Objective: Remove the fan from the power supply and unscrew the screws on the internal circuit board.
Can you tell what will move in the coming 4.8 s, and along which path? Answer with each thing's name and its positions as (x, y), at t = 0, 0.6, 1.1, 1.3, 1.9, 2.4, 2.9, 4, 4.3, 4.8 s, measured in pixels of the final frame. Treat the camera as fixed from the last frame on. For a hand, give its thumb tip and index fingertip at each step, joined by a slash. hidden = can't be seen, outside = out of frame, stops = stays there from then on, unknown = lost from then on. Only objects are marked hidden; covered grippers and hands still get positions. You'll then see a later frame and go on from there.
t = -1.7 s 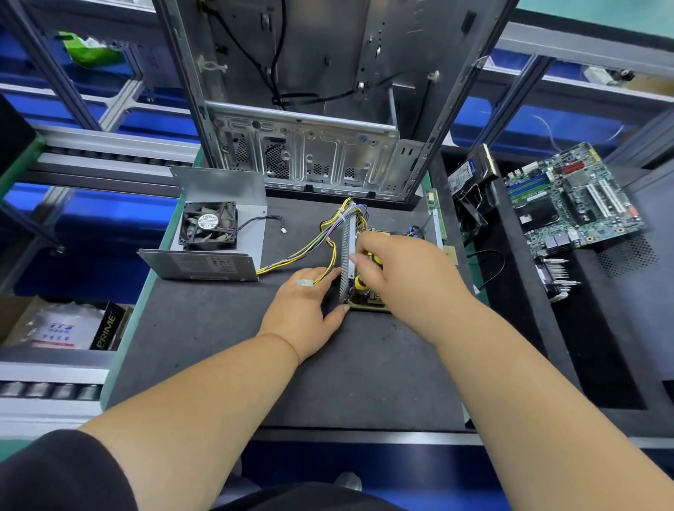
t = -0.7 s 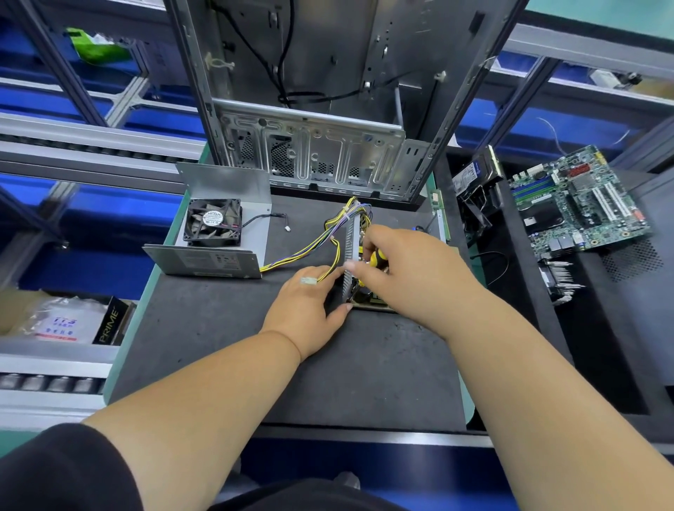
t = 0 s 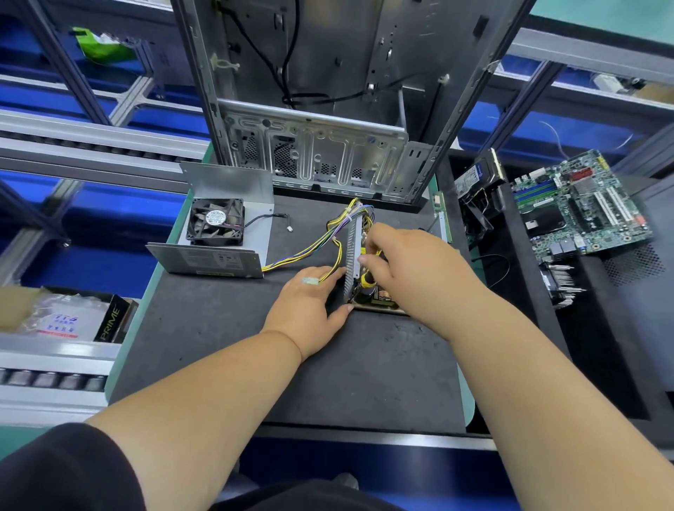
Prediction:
right hand: (359, 250)/(372, 248) (365, 250)/(367, 243) (365, 253)/(369, 246) (370, 260)/(370, 252) (359, 255)/(374, 259) (362, 252)/(375, 262) (359, 254)/(373, 257) (360, 254)/(376, 261) (380, 270)/(373, 252) (373, 265)/(375, 249)

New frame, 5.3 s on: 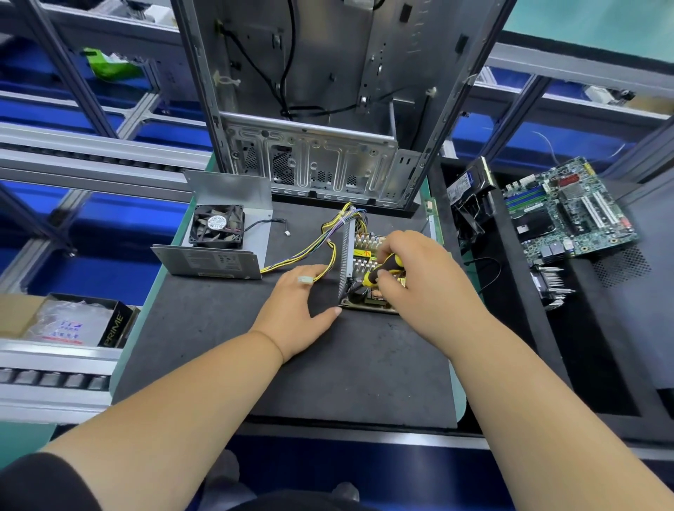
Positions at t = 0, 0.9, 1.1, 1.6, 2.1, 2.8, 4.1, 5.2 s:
yellow and black screwdriver: (374, 275) (578, 285) (649, 282) (653, 272) (573, 235) (481, 240) (448, 248) (449, 247)
power supply circuit board with wires: (371, 271) (371, 271) (371, 271) (371, 271) (372, 257) (371, 259) (378, 267) (377, 265)
power supply metal base with vent grille: (348, 266) (348, 266) (348, 266) (340, 272) (370, 281) (354, 298) (327, 294) (327, 293)
left hand: (336, 308)/(326, 266) (456, 289)/(470, 298) (496, 309)/(511, 314) (494, 282)/(488, 247) (430, 289)/(426, 262) (321, 277)/(363, 288) (405, 270)/(385, 210) (399, 266)/(384, 211)
right hand: (382, 269)/(380, 261) (598, 276)/(605, 276) (670, 280)/(670, 276) (669, 274)/(664, 269) (584, 232)/(588, 231) (490, 234)/(496, 234) (446, 243)/(451, 241) (445, 241)/(451, 239)

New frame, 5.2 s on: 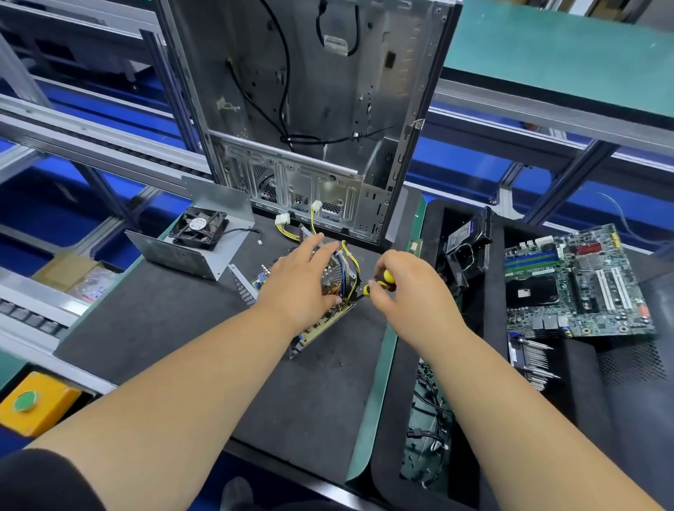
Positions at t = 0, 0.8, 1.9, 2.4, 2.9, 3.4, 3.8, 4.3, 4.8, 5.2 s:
yellow and black screwdriver: (375, 287) (375, 289) (361, 287) (358, 287) (363, 285) (364, 286) (365, 286) (366, 284) (367, 285) (372, 280)
right hand: (372, 279)/(379, 279) (374, 282)/(381, 281) (355, 270)/(360, 261) (348, 267)/(366, 260) (356, 268)/(366, 267) (357, 269)/(365, 263) (355, 268)/(372, 271) (356, 269)/(373, 268) (358, 267)/(375, 269) (360, 273)/(371, 266)

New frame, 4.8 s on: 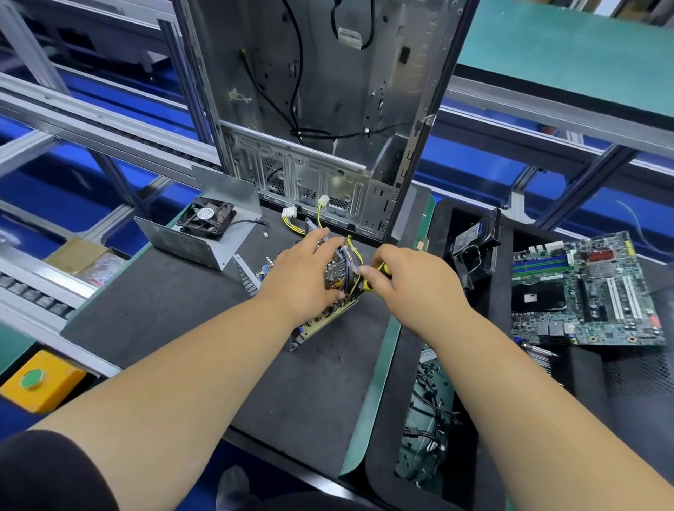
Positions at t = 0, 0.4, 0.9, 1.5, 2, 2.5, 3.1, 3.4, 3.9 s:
right hand: (361, 263)/(378, 265) (363, 268)/(375, 262) (367, 275)/(367, 261) (363, 267)/(380, 269) (365, 267)/(383, 267) (368, 270)/(380, 257) (384, 276)/(390, 272) (377, 280)/(385, 277) (378, 279)/(384, 276)

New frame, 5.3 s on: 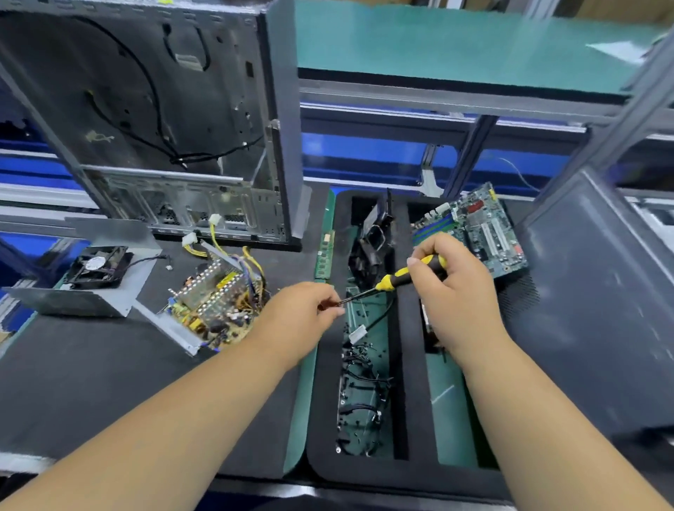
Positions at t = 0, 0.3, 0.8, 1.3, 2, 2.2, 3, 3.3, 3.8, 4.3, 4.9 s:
yellow and black screwdriver: (394, 280) (439, 285) (380, 310) (265, 334) hidden hidden hidden hidden (181, 333) stops
power supply circuit board with wires: (219, 307) (219, 307) (219, 307) (216, 310) (210, 298) (207, 302) (251, 328) (246, 328) (253, 313) (243, 282) (213, 247)
power supply metal base with vent grille: (184, 330) (184, 330) (184, 330) (191, 342) (189, 329) (192, 341) (257, 358) (240, 358) (237, 351) (238, 343) (229, 346)
left hand: (340, 308)/(337, 306) (371, 337)/(369, 343) (322, 314)/(331, 301) (197, 277)/(211, 264) (149, 292)/(137, 297) (145, 321)/(143, 324) (173, 287)/(169, 279) (209, 299)/(215, 284) (209, 295)/(222, 271) (205, 296)/(221, 268) (181, 308)/(215, 283)
right hand: (412, 260)/(417, 270) (436, 274)/(443, 287) (372, 323)/(381, 319) (306, 351)/(313, 336) (233, 305)/(242, 313) (194, 293)/(235, 308) (236, 329)/(255, 290) (222, 323)/(249, 285) (230, 315)/(252, 266) (232, 294)/(248, 260) (200, 254)/(221, 217)

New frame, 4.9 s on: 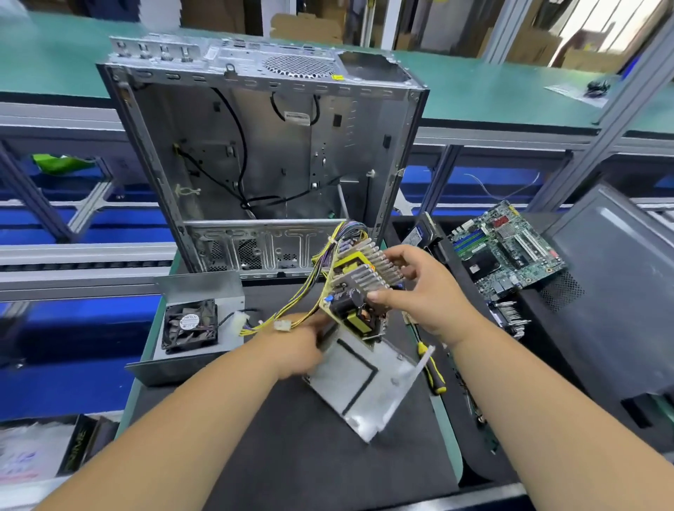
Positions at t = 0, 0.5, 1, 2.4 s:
power supply circuit board with wires: (361, 288) (365, 295) (358, 308) (356, 315)
power supply metal base with vent grille: (363, 379) (309, 382) (287, 384) (290, 390)
left hand: (318, 351)/(335, 321) (262, 325)/(311, 321) (245, 324)/(296, 323) (252, 337)/(293, 331)
right hand: (368, 296)/(379, 260) (359, 280)/(391, 275) (353, 293)/(387, 290) (354, 288)/(392, 292)

